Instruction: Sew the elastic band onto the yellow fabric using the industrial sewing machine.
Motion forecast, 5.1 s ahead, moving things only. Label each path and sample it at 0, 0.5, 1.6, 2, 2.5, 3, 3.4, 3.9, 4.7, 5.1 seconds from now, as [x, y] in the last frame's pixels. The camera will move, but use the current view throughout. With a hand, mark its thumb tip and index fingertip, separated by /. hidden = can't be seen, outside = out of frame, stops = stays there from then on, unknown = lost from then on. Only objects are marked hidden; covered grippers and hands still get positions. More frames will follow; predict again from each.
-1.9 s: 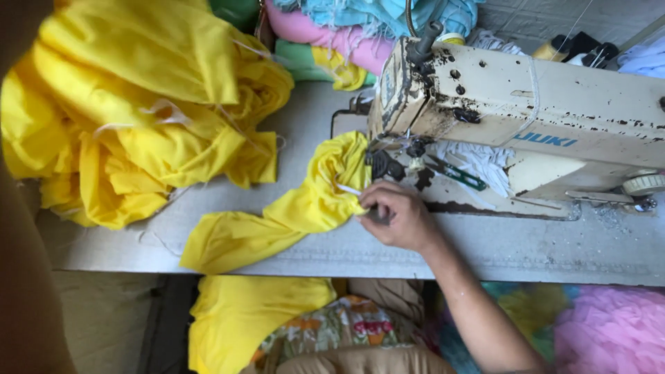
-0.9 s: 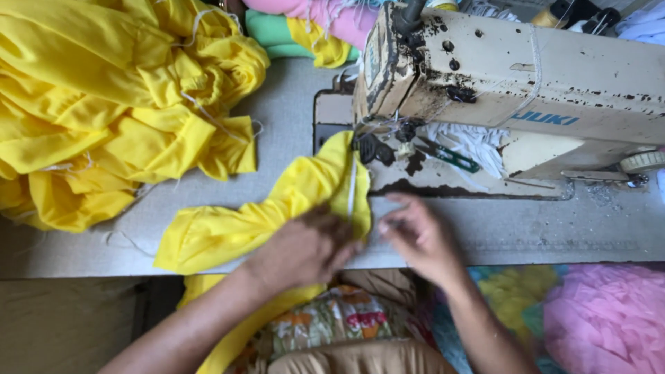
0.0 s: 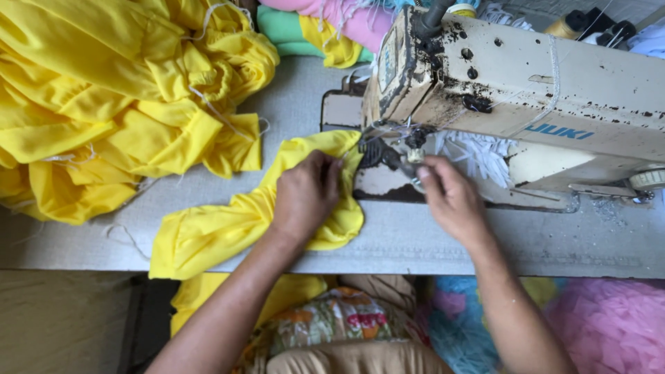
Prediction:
yellow fabric sleeve: [265, 208] [261, 208] [280, 200] [269, 204] [292, 215] [276, 203] [273, 188] [296, 151] [288, 208] [267, 187]
green thread snips: [414, 175] [370, 175] [446, 178] [477, 179] stops
white elastic band: hidden hidden [344, 191] [362, 182] [370, 206] [348, 255] [350, 224] [350, 165] hidden hidden
left hand: [337, 166]/[332, 167] [336, 164]/[333, 164] [349, 301]/[376, 275] [365, 220]/[347, 218] [349, 284]/[380, 260] [342, 211]/[345, 203] [349, 200]/[362, 185] [332, 192]/[316, 191] [351, 227]/[373, 209] [353, 188]/[361, 177]
right hand: [421, 175]/[418, 164] [359, 187]/[364, 173] [415, 192]/[427, 162] [366, 259]/[364, 264] [379, 263]/[381, 222] [357, 270]/[353, 266] [361, 232]/[354, 230] [365, 193]/[362, 162] [365, 292]/[360, 289] [363, 237]/[357, 235]

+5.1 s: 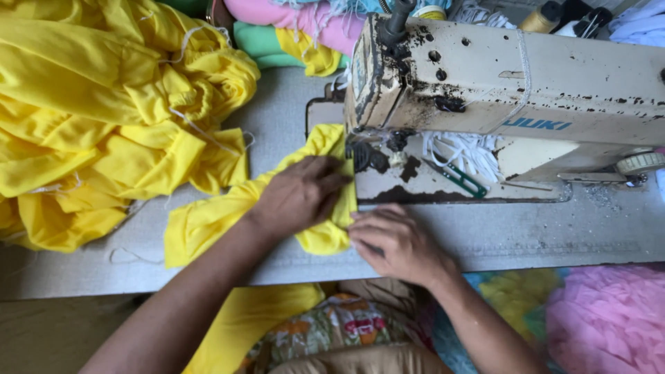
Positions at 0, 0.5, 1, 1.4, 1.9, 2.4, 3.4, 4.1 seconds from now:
yellow fabric sleeve: [255, 197] [286, 204] [283, 192] [270, 185] [277, 183] [252, 138] [231, 124] [231, 124]
yellow fabric sleeve: [249, 315] [249, 315] [249, 315] [249, 315] [249, 315] [249, 315] [210, 284] [212, 310]
left hand: [340, 192]/[347, 180] [346, 286]/[329, 274] [334, 218]/[360, 197] [331, 209]/[360, 187] [337, 216]/[351, 204] [326, 139]/[329, 123] [296, 252]/[295, 247] [175, 296]/[180, 294]
right hand: [353, 240]/[347, 239] [356, 253]/[345, 245] [359, 282]/[354, 278] [356, 260]/[350, 256] [360, 249]/[348, 241] [323, 200]/[315, 162] [303, 272]/[301, 235] [307, 286]/[305, 262]

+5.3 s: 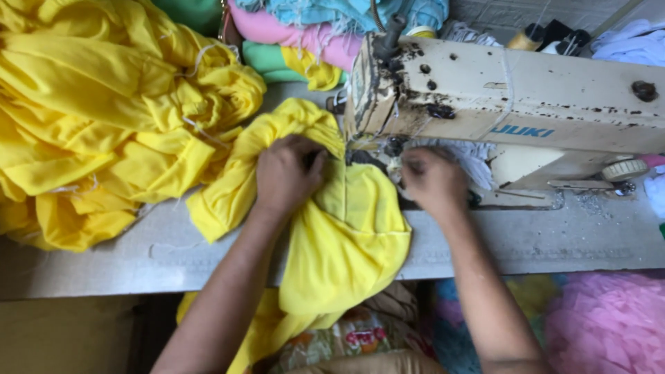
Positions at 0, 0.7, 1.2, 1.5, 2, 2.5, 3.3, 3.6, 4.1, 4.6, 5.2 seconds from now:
yellow fabric sleeve: [338, 244] [322, 268] [322, 268] [322, 268] [322, 268] [322, 268] [330, 246] [330, 245] [330, 242] [331, 248] [336, 252]
white elastic band: hidden [360, 235] [284, 235] [303, 217] [327, 292] [329, 294] [346, 245] [346, 235] [343, 219] [344, 215] [372, 186]
left hand: [323, 156]/[323, 150] [342, 246]/[366, 225] [197, 253]/[184, 247] [173, 228]/[180, 229] [329, 248]/[332, 218] [336, 243]/[345, 218] [341, 179]/[341, 172] [336, 175]/[337, 168] [327, 185]/[341, 177] [329, 173]/[341, 172] [375, 198]/[355, 158]
right hand: [400, 163]/[407, 157] [362, 236]/[354, 231] [416, 227]/[413, 218] [426, 208]/[420, 199] [332, 256]/[331, 242] [337, 243]/[333, 235] [355, 185]/[358, 179] [355, 183]/[354, 168] [374, 184]/[355, 181] [372, 185]/[354, 179] [543, 181]/[551, 180]

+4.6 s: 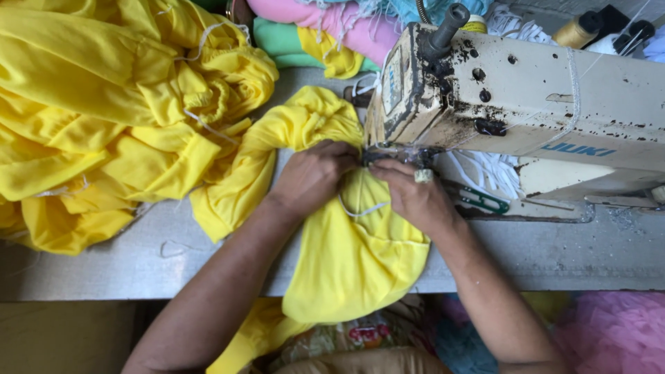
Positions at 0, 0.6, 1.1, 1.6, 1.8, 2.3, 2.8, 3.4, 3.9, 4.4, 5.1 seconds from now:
yellow fabric sleeve: [348, 258] [355, 266] [359, 267] [322, 251] [323, 252] [324, 255] [304, 227] [241, 219] [271, 236] [248, 247] [263, 226]
green thread snips: [481, 202] [481, 202] [477, 200] [459, 180] [421, 184] [402, 162] [445, 171] stops
white elastic band: [359, 214] [391, 186] [394, 186] [370, 188] [372, 195] [374, 194] [323, 177] [323, 177] [362, 221] [342, 173] [340, 135]
left hand: [346, 169]/[358, 168] [396, 201]/[376, 154] [391, 203]/[382, 164] [366, 196]/[371, 185] [367, 197]/[378, 185] [368, 201]/[389, 178] [247, 253]/[253, 229] [344, 187]/[341, 180] [342, 295]/[369, 277] [353, 229]/[341, 224] [334, 179]/[342, 173]
right hand: [391, 184]/[372, 176] [580, 190]/[589, 189] [467, 206]/[476, 195] [468, 183]/[465, 173] [412, 191]/[431, 176] [399, 173]/[411, 171] [374, 263]/[371, 260] [319, 285]/[325, 280] [378, 276]/[378, 231] [361, 283]/[351, 274] [360, 203]/[351, 201]

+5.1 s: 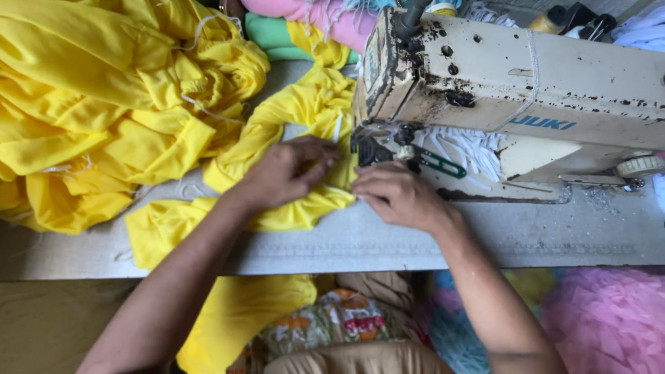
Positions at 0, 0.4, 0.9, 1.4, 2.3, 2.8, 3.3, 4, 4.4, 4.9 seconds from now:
yellow fabric sleeve: [265, 213] [208, 218] [250, 216] [262, 232] [237, 205] [243, 203] [274, 205] [253, 210] [250, 202] [261, 200]
white elastic band: [338, 129] [339, 139] [365, 230] hidden hidden hidden [363, 194] [345, 250] [345, 208] [345, 191]
left hand: [333, 169]/[340, 165] [328, 225]/[340, 192] [352, 221]/[343, 219] [347, 297]/[368, 272] [338, 171]/[344, 161] [343, 243]/[361, 214] [373, 275]/[358, 280] [350, 212]/[360, 203] [346, 186]/[356, 175] [323, 267]/[316, 246]
right hand: [359, 196]/[350, 193] [349, 226]/[347, 200] [365, 278]/[366, 281] [369, 268]/[357, 249] [358, 197]/[350, 193] [356, 229]/[353, 211] [388, 240]/[388, 257] [359, 264]/[354, 259] [359, 215]/[352, 211] [371, 231]/[360, 213]

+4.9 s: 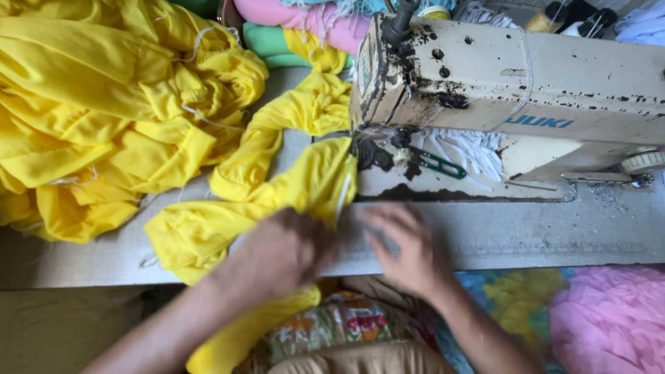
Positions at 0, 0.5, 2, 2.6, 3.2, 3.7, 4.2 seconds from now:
yellow fabric sleeve: [260, 206] [266, 219] [248, 216] [247, 192] [240, 181] [245, 182] [248, 187]
green thread snips: [439, 164] [439, 164] [439, 164] [439, 164] [439, 164] [414, 176] [369, 170]
left hand: [322, 271]/[316, 251] [345, 226]/[359, 211] [339, 229]/[360, 209] [337, 202]/[353, 191] [336, 159]/[346, 145] [343, 158]/[343, 153] [339, 167]/[343, 158]
right hand: [370, 235]/[358, 217] [361, 295]/[356, 291] [359, 287]/[354, 281] [360, 232]/[349, 228] [364, 198]/[354, 179] [409, 170]/[410, 161] [367, 186]/[371, 177]

